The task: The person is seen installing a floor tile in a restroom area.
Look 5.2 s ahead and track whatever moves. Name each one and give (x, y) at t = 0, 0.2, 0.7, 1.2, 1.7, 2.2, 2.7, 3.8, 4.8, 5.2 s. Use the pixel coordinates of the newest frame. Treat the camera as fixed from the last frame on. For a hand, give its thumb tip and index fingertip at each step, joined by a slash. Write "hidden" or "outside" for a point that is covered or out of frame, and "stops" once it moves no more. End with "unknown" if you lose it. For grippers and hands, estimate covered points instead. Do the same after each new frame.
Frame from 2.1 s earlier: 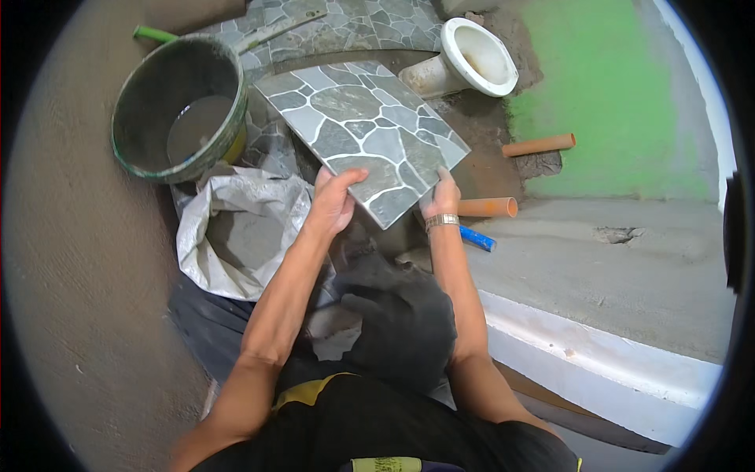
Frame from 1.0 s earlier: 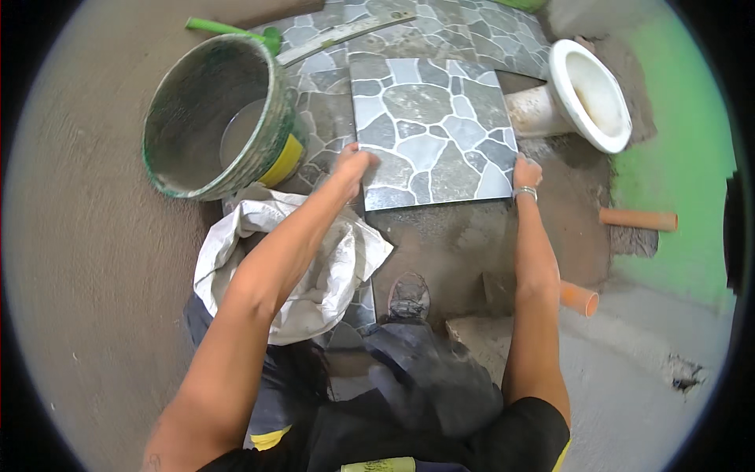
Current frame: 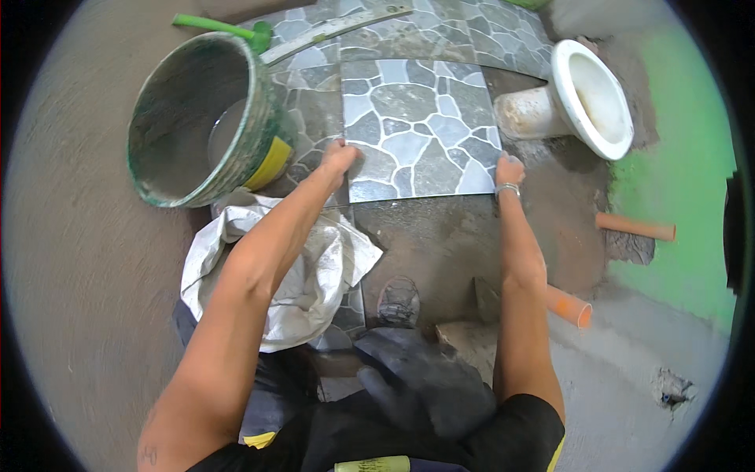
left hand: (359, 152)/(359, 144) (358, 151)/(357, 143) (357, 149)/(350, 142) (355, 153)/(352, 143) (377, 178)/(372, 135) (370, 172)/(369, 133) (349, 177)/(364, 134) (352, 182)/(352, 137) (363, 105)/(350, 68) (357, 119)/(346, 101)
right hand: (503, 148)/(504, 157) (503, 148)/(502, 154) (500, 149)/(501, 153) (499, 151)/(500, 153) (481, 143)/(496, 145) (488, 141)/(495, 138) (498, 182)/(503, 170) (496, 189)/(502, 181) (497, 193)/(502, 191) (502, 188)/(501, 185)

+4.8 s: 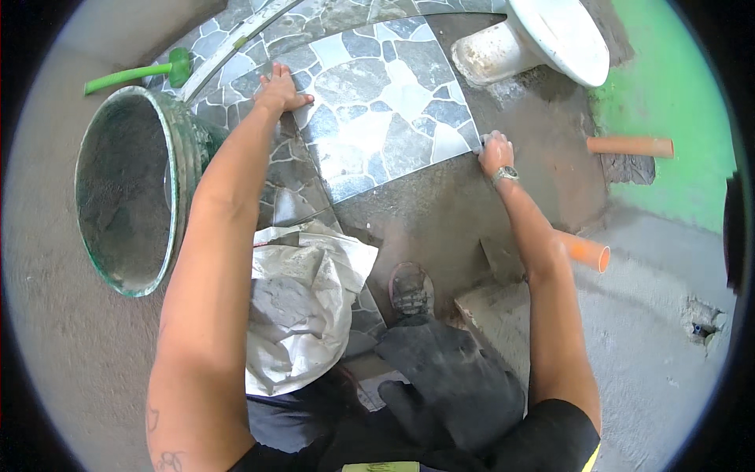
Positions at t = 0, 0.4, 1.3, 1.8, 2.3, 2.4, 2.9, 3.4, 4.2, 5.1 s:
grey stone-pattern floor tile: (374, 103) (374, 110) (381, 112) (377, 102) (378, 103) (380, 104) (380, 99) (370, 93) (368, 34) hidden
left hand: (310, 96)/(283, 63) (307, 113)/(290, 97) (408, 172)/(403, 170) (415, 171)/(411, 169) (419, 185)/(398, 175) (421, 186)/(401, 174) (407, 157)/(406, 160) (397, 150)/(396, 154) (244, 99)/(248, 80) unknown
right hand: (479, 146)/(483, 142) (483, 139)/(481, 136) (486, 132)/(483, 137) (481, 133)/(483, 142) (477, 127)/(490, 135) (481, 123)/(490, 134) (479, 93)/(484, 106) (480, 78)/(489, 91) (476, 6)/(479, 21) (263, 300)/(249, 287)

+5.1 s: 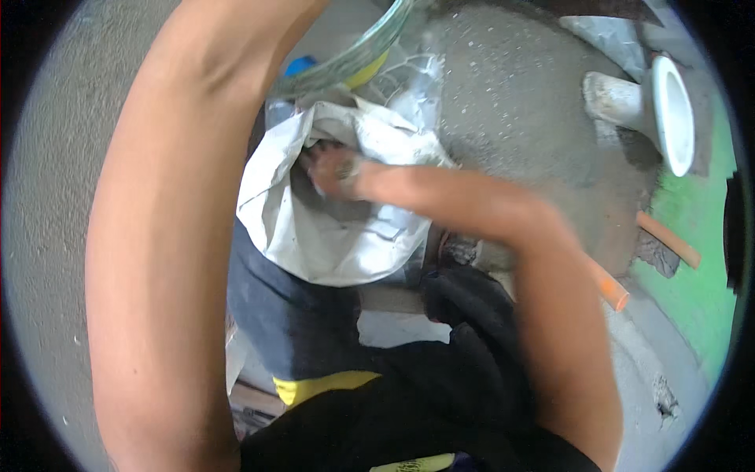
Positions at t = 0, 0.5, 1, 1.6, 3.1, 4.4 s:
right hand: (327, 184)/(315, 165) (317, 205)/(320, 188) (428, 130)/(421, 140) (504, 116)/(497, 121) (332, 193)/(326, 160) (538, 146)/(532, 141)

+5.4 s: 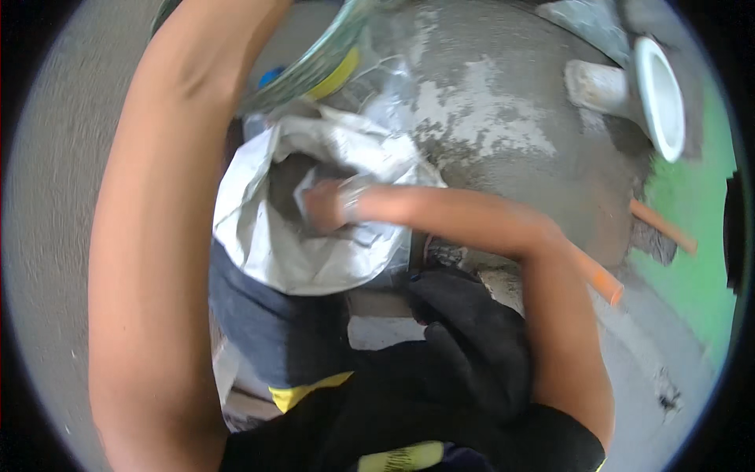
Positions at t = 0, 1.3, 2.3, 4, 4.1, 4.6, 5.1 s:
right hand: (316, 214)/(316, 201) (315, 228)/(314, 210) (456, 59)/(449, 62) (285, 193)/(282, 181) (291, 195)/(289, 184) (278, 210)/(285, 214) (495, 71)/(489, 69)

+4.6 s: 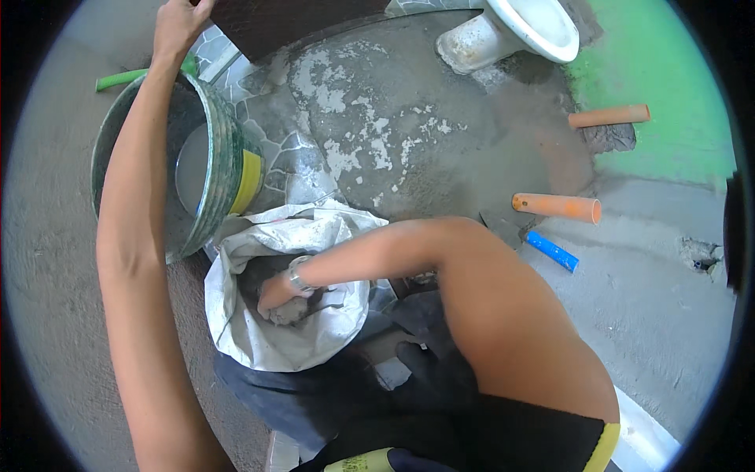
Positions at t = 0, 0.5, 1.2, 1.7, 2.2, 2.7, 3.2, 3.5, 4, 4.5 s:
grey stone-pattern floor tile: (289, 20) (298, 1) outside outside (302, 4) (302, 18) (296, 14) (296, 17) (293, 4) outside
left hand: outside outside outside/(194, 7) outside/(194, 10) outside/(194, 0) outside outside outside outside outside/(197, 5)
right hand: (263, 310)/(271, 311) (377, 95)/(370, 96) (389, 69)/(383, 72) (376, 58)/(369, 60) (362, 74)/(351, 78) (293, 296)/(284, 282) (289, 309)/(291, 306) (298, 216)/(304, 232) (355, 77)/(347, 79) (379, 51)/(372, 47)

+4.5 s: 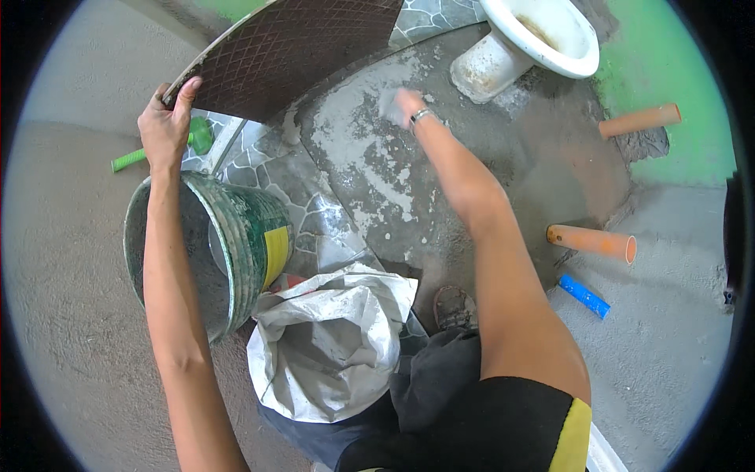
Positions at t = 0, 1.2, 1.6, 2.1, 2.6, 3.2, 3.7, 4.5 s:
grey stone-pattern floor tile: (295, 50) (283, 73) (282, 74) (284, 84) (280, 69) (297, 45) (295, 47) (290, 61)
left hand: (196, 76)/(182, 92) (205, 69)/(187, 77) (203, 70)/(186, 76) (202, 74)/(182, 92) (202, 73)/(185, 78) (196, 75)/(183, 90) (195, 72)/(179, 85) (201, 68)/(184, 80)
right hand: (392, 88)/(384, 85) (350, 350)/(340, 341) (350, 351)/(344, 343) (330, 275)/(344, 277) (344, 103)/(337, 105) (415, 84)/(408, 83) (443, 114)/(435, 112) (340, 343)/(337, 339)

